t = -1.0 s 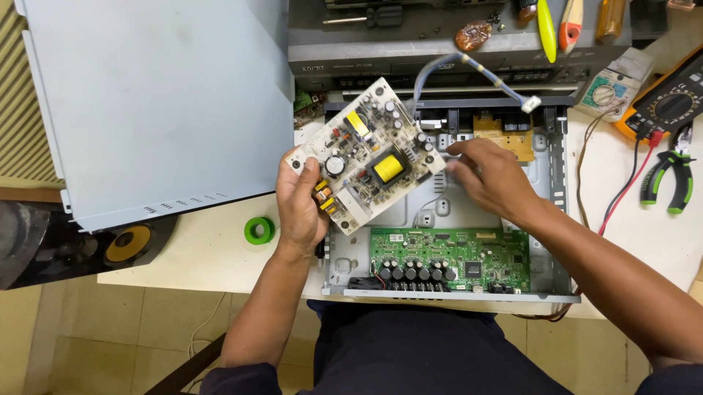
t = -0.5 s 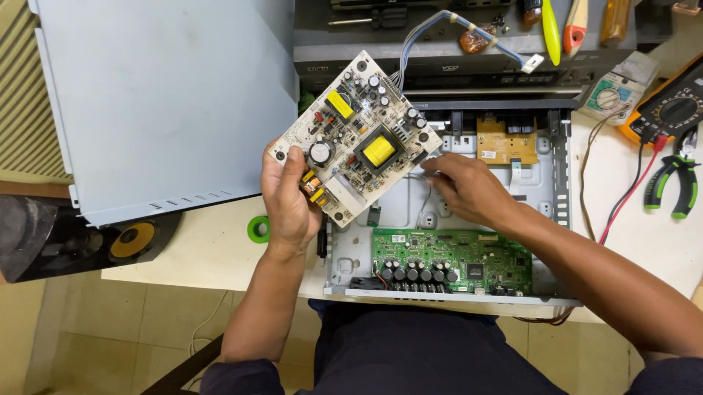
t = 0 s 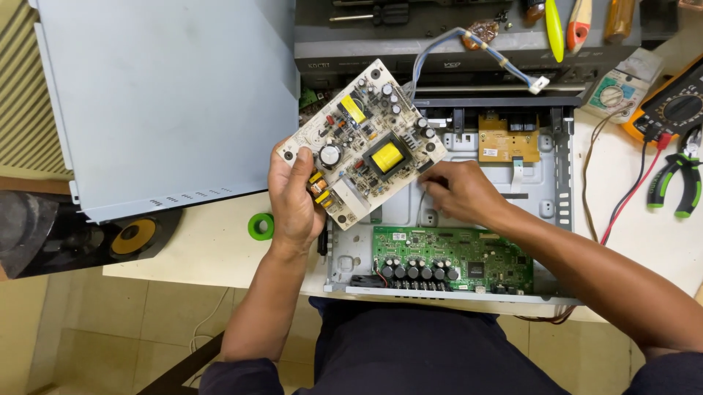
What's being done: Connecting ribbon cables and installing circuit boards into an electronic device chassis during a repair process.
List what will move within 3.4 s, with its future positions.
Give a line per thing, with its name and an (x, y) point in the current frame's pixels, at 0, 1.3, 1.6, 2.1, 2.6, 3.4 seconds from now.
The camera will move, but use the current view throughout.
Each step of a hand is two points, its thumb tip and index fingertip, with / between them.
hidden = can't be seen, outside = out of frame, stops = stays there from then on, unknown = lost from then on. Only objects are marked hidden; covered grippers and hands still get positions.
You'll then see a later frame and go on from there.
white power supply circuit board with yellow transformers: (361, 144) (404, 186) (398, 182) (397, 183) (396, 184) (392, 189)
left hand: (302, 147)/(301, 136) (385, 167)/(363, 138) (369, 176)/(361, 139) (377, 188)/(377, 152) (381, 233)/(388, 161) (374, 231)/(388, 167)
right hand: (429, 189)/(423, 185) (465, 213)/(461, 196) (457, 208)/(456, 194) (451, 207)/(456, 195) (443, 214)/(439, 166) (442, 219)/(429, 181)

